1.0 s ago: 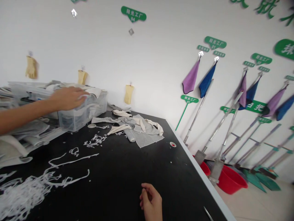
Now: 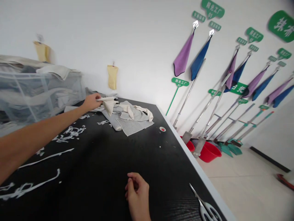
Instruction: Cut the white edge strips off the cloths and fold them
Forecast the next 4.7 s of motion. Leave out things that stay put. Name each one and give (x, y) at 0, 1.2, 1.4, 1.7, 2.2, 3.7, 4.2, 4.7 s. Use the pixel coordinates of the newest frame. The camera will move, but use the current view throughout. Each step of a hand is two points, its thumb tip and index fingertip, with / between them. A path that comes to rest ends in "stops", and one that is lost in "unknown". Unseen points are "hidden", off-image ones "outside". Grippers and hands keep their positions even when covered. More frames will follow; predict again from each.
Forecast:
small cream cloth: (108, 104) (74, 208) outside outside outside hidden hidden hidden
left hand: (103, 102)/(101, 100) (101, 141)/(108, 137) (88, 186)/(107, 171) unknown
right hand: (129, 178)/(127, 175) outside/(114, 197) outside/(111, 201) unknown

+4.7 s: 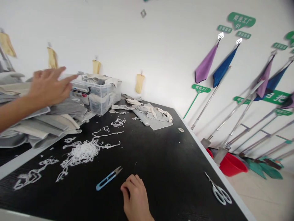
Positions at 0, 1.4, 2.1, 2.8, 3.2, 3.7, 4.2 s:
right hand: (126, 186)/(121, 190) (153, 150)/(148, 147) (169, 155)/(164, 152) (166, 157)/(164, 151) (168, 155)/(165, 150) (174, 151)/(172, 148) (162, 160)/(174, 135)

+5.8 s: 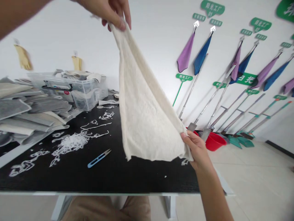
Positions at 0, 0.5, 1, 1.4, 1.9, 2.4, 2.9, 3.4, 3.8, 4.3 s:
large cream cloth: (147, 110) (142, 138) (143, 137) stops
blue thread snips: (99, 158) (99, 158) (99, 158) (99, 158) (103, 154) (106, 150) (127, 165) (127, 164) (129, 167) (132, 168)
white edge strip: (129, 159) (129, 159) (129, 159) (129, 159) (133, 157) (135, 162) (136, 166) (139, 164) (142, 165) (142, 166)
left hand: (121, 22)/(124, 22) (133, 106)/(136, 106) (132, 120)/(136, 122) (100, 153)/(97, 151) (99, 156)/(100, 151) (97, 154)/(105, 148) (127, 161)/(126, 172) (126, 161)/(124, 172) (130, 158)/(129, 169) (134, 159)/(132, 169)
right hand: (182, 134)/(178, 130) (161, 141)/(160, 142) (163, 149)/(163, 145) (127, 158)/(131, 160) (135, 155)/(132, 157) (136, 157)/(135, 158) (136, 161)/(136, 161) (136, 160)/(134, 164) (139, 162)/(136, 168) (140, 164)/(136, 167)

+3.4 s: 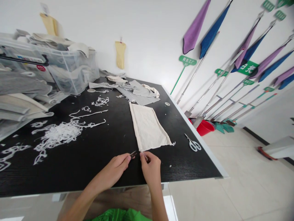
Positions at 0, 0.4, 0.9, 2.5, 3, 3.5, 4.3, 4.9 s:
blue thread snips: (130, 157) (134, 159) (137, 160) (140, 154) (132, 157) (117, 162) (116, 166) (115, 166)
white edge strip: (144, 155) (148, 156) (148, 158) (148, 159) (154, 159) (140, 142) (61, 124) hidden
left hand: (132, 156)/(130, 167) (137, 152)/(134, 163) (141, 153)/(138, 163) (143, 150)/(142, 158) (133, 154)/(136, 158) (116, 166)/(120, 156) (113, 172)/(120, 158) (112, 171)/(118, 159)
right hand: (142, 153)/(139, 157) (146, 155)/(142, 161) (147, 158)/(142, 160) (148, 157)/(143, 161) (152, 158)/(148, 157) (134, 141)/(131, 142) (66, 123)/(55, 125) (61, 126)/(56, 124)

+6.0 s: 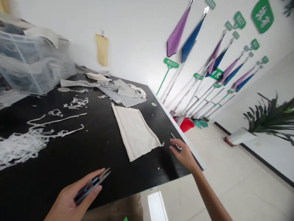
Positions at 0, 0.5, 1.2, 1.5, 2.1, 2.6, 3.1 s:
blue thread snips: (92, 185) (103, 175) (162, 161) (163, 157) stops
short white edge strip: (163, 144) (164, 146) (167, 151) stops
left hand: (100, 186)/(103, 172) (107, 175)/(110, 170) (164, 154)/(166, 160) (166, 152)/(166, 157) (169, 153)/(168, 156) stops
right hand: (171, 146)/(170, 140) (166, 148)/(163, 149) (171, 152)/(168, 153) (171, 152)/(168, 153) stops

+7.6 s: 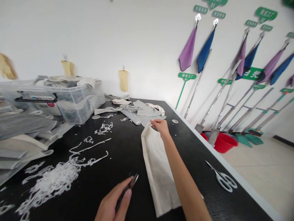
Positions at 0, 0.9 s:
blue thread snips: (130, 186) (151, 126)
left hand: (131, 190)/(133, 178) (154, 125)/(152, 123)
right hand: (150, 120)/(151, 123) (158, 118)/(159, 122)

